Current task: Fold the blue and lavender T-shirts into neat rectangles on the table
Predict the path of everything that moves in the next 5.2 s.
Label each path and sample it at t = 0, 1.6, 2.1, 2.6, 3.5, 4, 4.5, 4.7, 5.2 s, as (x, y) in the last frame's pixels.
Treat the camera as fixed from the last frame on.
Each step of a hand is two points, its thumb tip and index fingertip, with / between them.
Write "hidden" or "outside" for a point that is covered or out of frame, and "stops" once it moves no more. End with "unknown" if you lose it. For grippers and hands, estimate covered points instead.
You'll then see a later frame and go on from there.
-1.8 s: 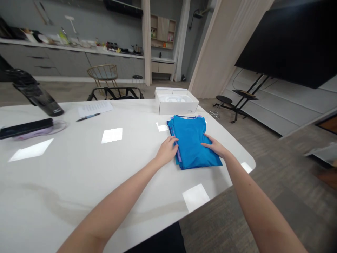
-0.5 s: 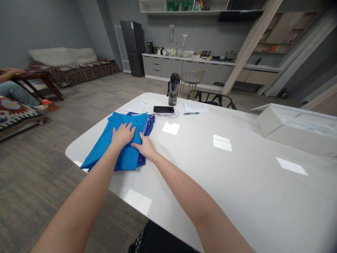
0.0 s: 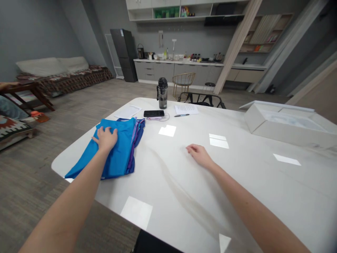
bright blue T-shirt with white logos: (110, 149) (94, 150) (205, 152) (213, 171) (221, 178) (220, 179) stops
left hand: (115, 129)/(112, 129) (115, 123)/(115, 123) (242, 160)/(245, 161) (198, 143)/(188, 136) (236, 157)/(230, 146) (236, 148)/(235, 146) (194, 128)/(194, 127) (208, 137)/(210, 133) (210, 136)/(208, 137)
right hand: (187, 147)/(187, 152) (214, 158)/(215, 162) unknown

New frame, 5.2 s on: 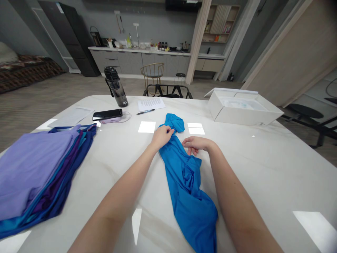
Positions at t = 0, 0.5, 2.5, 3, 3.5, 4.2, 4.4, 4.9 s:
bright blue T-shirt with white logos: (185, 176) (184, 175) (183, 160) (183, 159) (184, 161) (183, 158) (184, 158) (185, 155)
left hand: (174, 131)/(172, 133) (172, 126)/(173, 127) (133, 119)/(134, 123) (166, 135)/(160, 126) (164, 148)/(160, 129) (164, 125)/(159, 120) (163, 123)/(159, 118) (165, 118)/(160, 113)
right hand: (180, 147)/(182, 147) (177, 144)/(177, 144) (216, 138)/(218, 135) (190, 131)/(189, 127) (198, 131)/(202, 128) (189, 126)/(192, 120) (188, 124)/(192, 119) unknown

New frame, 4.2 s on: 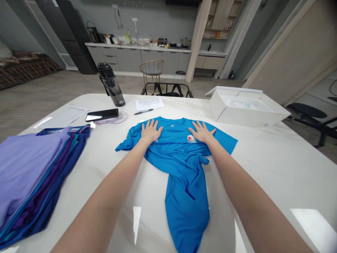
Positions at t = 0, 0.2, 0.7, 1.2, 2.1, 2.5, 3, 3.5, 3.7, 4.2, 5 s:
bright blue T-shirt with white logos: (183, 162) (184, 161) (185, 158) (185, 156) (183, 153) (187, 159) (182, 182) (164, 199) (161, 205) (171, 206) (172, 202)
left hand: (162, 127)/(158, 120) (162, 124)/(158, 118) (164, 118)/(159, 113) (173, 126)/(174, 124) (182, 149)/(181, 141) (182, 162)/(189, 152) (173, 214)/(182, 212) outside/(112, 252) outside outside outside/(161, 229)

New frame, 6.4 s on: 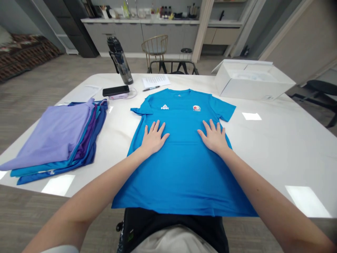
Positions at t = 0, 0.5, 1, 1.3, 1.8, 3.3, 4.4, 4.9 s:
bright blue T-shirt with white logos: (182, 138) (175, 141) (178, 141) (177, 140) (177, 138) (181, 134) (182, 133) (181, 137)
left hand: (168, 134)/(165, 123) (160, 108)/(151, 104) (133, 106)/(129, 107) (128, 96)/(127, 97) (134, 91)/(135, 91) (169, 93)/(166, 90) (168, 92)/(166, 85) (147, 97)/(145, 96)
right hand: (199, 130)/(204, 121) (184, 108)/(186, 104) (184, 109)/(186, 103) (184, 110)/(186, 104) (184, 109)/(186, 103) (187, 93)/(193, 90) (198, 89)/(201, 87) (205, 99)/(210, 96)

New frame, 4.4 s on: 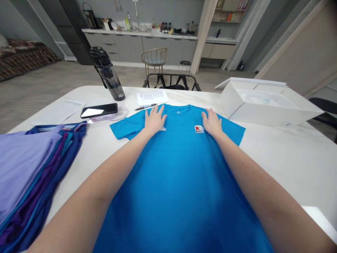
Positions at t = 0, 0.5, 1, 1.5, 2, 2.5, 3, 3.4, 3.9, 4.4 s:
bright blue T-shirt with white logos: (182, 167) (181, 172) (181, 173) (182, 172) (180, 173) (182, 175) (183, 176) (182, 174) (181, 174) (181, 180)
left hand: (165, 115)/(163, 106) (139, 119)/(138, 116) (139, 121)/(140, 116) (162, 155)/(162, 142) (165, 186)/(164, 164) outside/(183, 224) outside outside outside outside
right hand: (203, 112)/(205, 109) (211, 124)/(216, 119) (216, 122)/(218, 118) (202, 150)/(204, 139) (197, 187)/(196, 166) (199, 238)/(193, 205) outside outside outside outside

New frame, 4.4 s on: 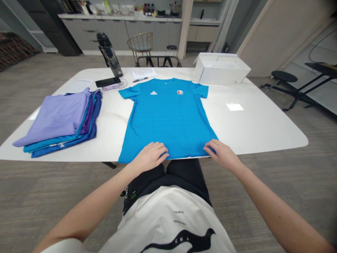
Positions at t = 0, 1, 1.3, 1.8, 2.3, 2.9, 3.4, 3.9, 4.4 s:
left hand: (168, 154)/(166, 153) (155, 108)/(153, 102) (153, 99)/(151, 95) (150, 90)/(144, 87) unknown
right hand: (204, 149)/(205, 149) (179, 104)/(180, 101) (174, 95)/(176, 92) (176, 88)/(180, 85) (171, 84)/(175, 81) (172, 83)/(177, 81) (172, 84)/(176, 81) (204, 85)/(205, 85) (206, 88)/(208, 87)

